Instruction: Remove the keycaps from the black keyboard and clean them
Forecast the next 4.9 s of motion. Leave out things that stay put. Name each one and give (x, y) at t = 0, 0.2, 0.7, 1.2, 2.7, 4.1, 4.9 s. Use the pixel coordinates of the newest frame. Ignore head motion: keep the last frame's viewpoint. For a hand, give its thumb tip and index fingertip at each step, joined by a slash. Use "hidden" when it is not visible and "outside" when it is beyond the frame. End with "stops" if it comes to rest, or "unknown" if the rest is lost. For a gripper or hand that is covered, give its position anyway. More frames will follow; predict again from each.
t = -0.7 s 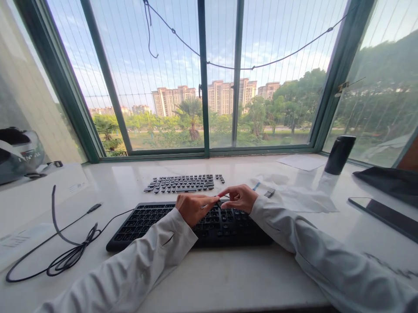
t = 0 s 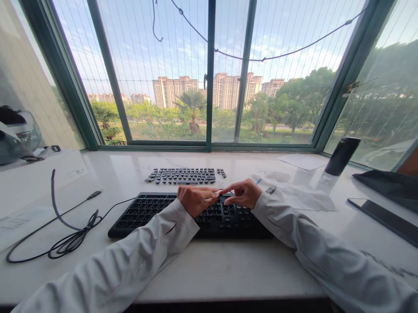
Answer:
black keycap: (218, 193) (219, 194) (219, 196) (219, 198) (226, 208) stops
left hand: (218, 196)/(219, 199) (219, 196)/(219, 199) (219, 198)/(219, 199) (218, 198)/(219, 199) (211, 209)/(227, 211) stops
right hand: (224, 203)/(221, 193) (225, 206)/(221, 194) (225, 211)/(225, 203) (225, 214)/(227, 204) (225, 215)/(224, 204) (225, 216)/(225, 203) (227, 212)/(226, 206)

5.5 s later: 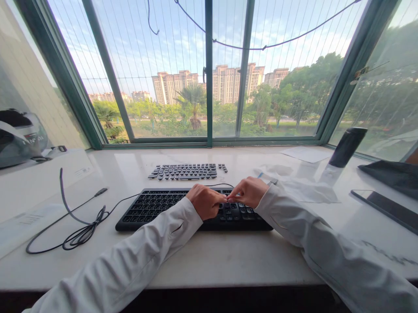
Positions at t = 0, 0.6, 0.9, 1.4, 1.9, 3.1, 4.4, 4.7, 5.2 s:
white cleaning wipe: (310, 192) (310, 192) (310, 192) (310, 192) (310, 192) (298, 196) (217, 193) (218, 188) (220, 193)
black keycap: hidden hidden hidden hidden (218, 164) (213, 183) (215, 183) (220, 183) hidden
left hand: (215, 201)/(228, 202) (210, 193)/(218, 193) (207, 191)/(214, 192) (206, 191)/(212, 192) (207, 188)/(213, 189) (215, 185)/(212, 181) (217, 183)/(219, 181) (219, 185)/(216, 181) (218, 187)/(219, 181)
right hand: (228, 199)/(228, 196) (232, 182)/(233, 182) (232, 175)/(234, 174) (219, 167)/(220, 164) (218, 163)/(221, 161) (279, 177)/(285, 176) (220, 180)/(214, 179) (219, 178)/(217, 178) (219, 186)/(218, 179)

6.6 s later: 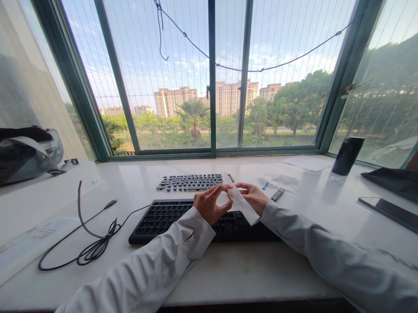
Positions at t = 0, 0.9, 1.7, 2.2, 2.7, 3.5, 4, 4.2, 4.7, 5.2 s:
left hand: (231, 199)/(232, 188) (231, 195)/(231, 182) (230, 195)/(231, 180) (231, 195)/(231, 181) (230, 194)/(228, 183) (233, 193)/(232, 180) (238, 198)/(239, 183) (239, 199)/(240, 183) (234, 196)/(237, 181) (238, 199)/(242, 183)
right hand: (231, 192)/(230, 191) (232, 192)/(232, 185) (230, 193)/(233, 186) (232, 195)/(229, 185) (236, 191)/(237, 184) (239, 191)/(244, 188) (237, 192)/(250, 188) (239, 194)/(251, 189) (242, 194)/(253, 188) (239, 198)/(250, 193)

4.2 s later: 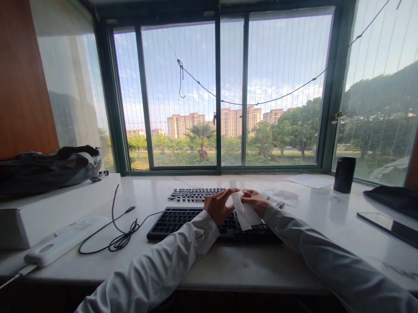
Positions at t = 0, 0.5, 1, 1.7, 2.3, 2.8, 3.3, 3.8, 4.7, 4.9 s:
right hand: (238, 199)/(249, 197) (240, 198)/(251, 196) (238, 202)/(248, 200) (238, 203)/(249, 200) (238, 200)/(248, 200) (237, 201)/(250, 200) (235, 204)/(248, 202) (238, 200)/(252, 202) (238, 199)/(255, 205) (236, 204)/(252, 206)

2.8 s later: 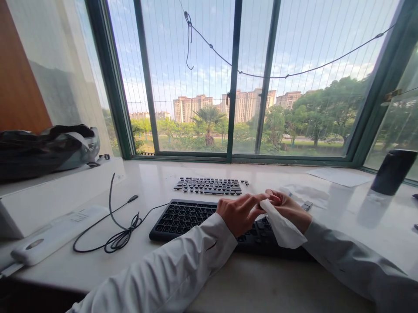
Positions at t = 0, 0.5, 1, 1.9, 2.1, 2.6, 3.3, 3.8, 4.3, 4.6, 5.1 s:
white cleaning wipe: (281, 225) (276, 224) (271, 216) (272, 215) (271, 223) (269, 221) (269, 218) (269, 217) (270, 218) stops
left hand: (265, 211)/(265, 196) (262, 209)/(264, 195) (259, 206)/(259, 190) (262, 206)/(259, 192) (261, 207)/(261, 194) (260, 206)/(260, 192) (259, 204)/(258, 192) (261, 205)/(258, 192) (260, 205)/(260, 193) (260, 206)/(261, 194) (259, 205)/(263, 196)
right hand: (264, 204)/(279, 202) (260, 207)/(275, 204) (263, 203)/(281, 204) (265, 201)/(285, 209) (260, 207)/(281, 210) (261, 206)/(285, 213) stops

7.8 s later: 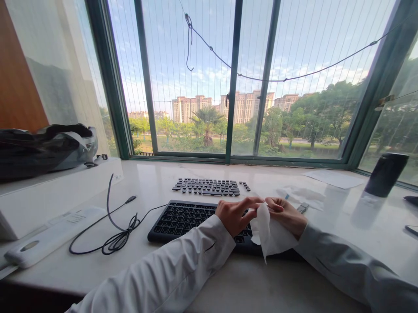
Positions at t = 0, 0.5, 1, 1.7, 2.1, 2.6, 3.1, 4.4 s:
white cleaning wipe: (270, 230) (269, 229) (271, 225) (336, 216) (359, 225) stops
left hand: (260, 213)/(260, 201) (259, 209)/(260, 198) (258, 207)/(257, 197) (256, 202)/(250, 185) (259, 208)/(252, 189) (262, 213)/(256, 195) (257, 212)/(258, 199) (253, 208)/(254, 206)
right hand: (262, 214)/(280, 212) (265, 209)/(280, 208) (265, 205)/(280, 207) (321, 197)/(327, 197) (287, 186)/(287, 188) (259, 210)/(254, 207) stops

